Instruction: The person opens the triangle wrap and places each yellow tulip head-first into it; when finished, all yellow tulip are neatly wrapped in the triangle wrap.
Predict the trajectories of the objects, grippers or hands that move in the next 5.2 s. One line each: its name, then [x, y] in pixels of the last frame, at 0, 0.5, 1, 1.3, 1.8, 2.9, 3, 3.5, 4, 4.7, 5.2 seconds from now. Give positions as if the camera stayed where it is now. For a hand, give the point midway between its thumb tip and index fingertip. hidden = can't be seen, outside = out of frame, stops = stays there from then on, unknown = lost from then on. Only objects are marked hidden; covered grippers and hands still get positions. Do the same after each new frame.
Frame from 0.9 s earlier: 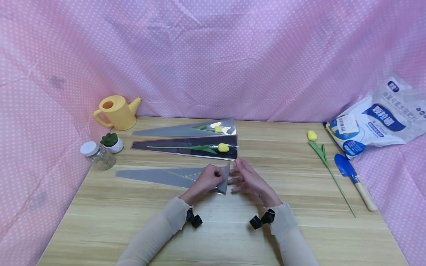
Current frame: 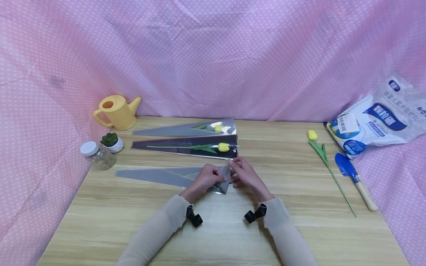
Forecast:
right hand: [229, 162] [229, 167] [232, 172] [232, 174] [233, 174] [238, 172] [237, 171] [243, 164] [269, 154] [300, 153] [321, 159]

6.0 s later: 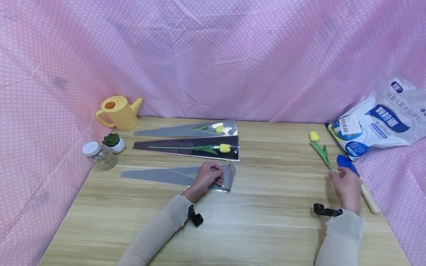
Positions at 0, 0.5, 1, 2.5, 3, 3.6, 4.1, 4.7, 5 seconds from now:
yellow tulip with green stem: [330, 168] [330, 168] [329, 168] [314, 165] [310, 164] [305, 161] [302, 158] [303, 156] [305, 155]
right hand: [338, 171] [338, 178] [338, 180] [315, 173] [307, 168] [303, 164] [299, 160] [298, 158] [300, 156]

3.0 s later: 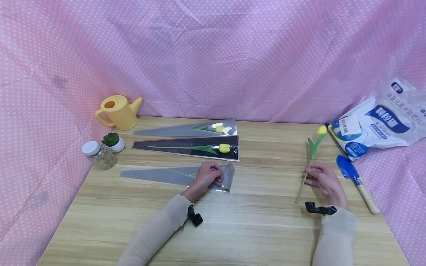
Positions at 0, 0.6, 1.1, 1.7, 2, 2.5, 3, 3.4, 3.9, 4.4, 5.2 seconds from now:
yellow tulip with green stem: [310, 164] [305, 161] [302, 159] [303, 156] [305, 155] [307, 153] [298, 152] [288, 153] [277, 155] [276, 154] [273, 154]
right hand: [307, 169] [303, 164] [299, 161] [298, 158] [299, 157] [301, 154] [289, 154] [278, 154] [267, 156] [264, 157] [261, 158]

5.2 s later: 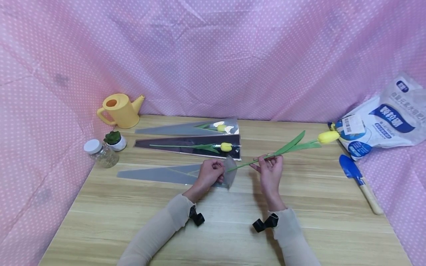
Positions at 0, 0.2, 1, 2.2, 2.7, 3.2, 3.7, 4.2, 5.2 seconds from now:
yellow tulip with green stem: [276, 154] [272, 156] [277, 156] [259, 159] [251, 160] [244, 160] [238, 162] [234, 163] [229, 163]
right hand: [263, 157] [260, 157] [263, 157] [260, 154] [259, 154] [257, 154] [250, 157] [246, 159] [256, 159]

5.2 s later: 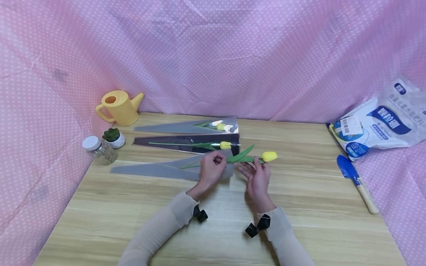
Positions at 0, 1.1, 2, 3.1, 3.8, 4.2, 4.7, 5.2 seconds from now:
gray triangular flower wrap: [178, 169] [175, 170] [179, 169] [182, 168] [186, 165] stops
yellow tulip with green stem: [228, 162] [220, 163] [221, 163] [220, 162] [221, 161] [222, 161] [219, 161] [217, 159]
left hand: [224, 161] [225, 161] [225, 160] [223, 156] [200, 165] stops
right hand: [255, 158] [243, 162] [246, 160] [244, 160] [248, 158] [249, 158] [247, 158] [254, 156]

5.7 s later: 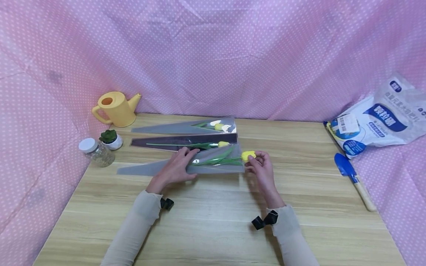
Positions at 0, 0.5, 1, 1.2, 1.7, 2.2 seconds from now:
yellow tulip with green stem: [210, 161] [201, 163] [192, 164] [191, 164] [190, 165] [188, 169]
right hand: [251, 156] [245, 159] [242, 158] [240, 160] [233, 166] [236, 173]

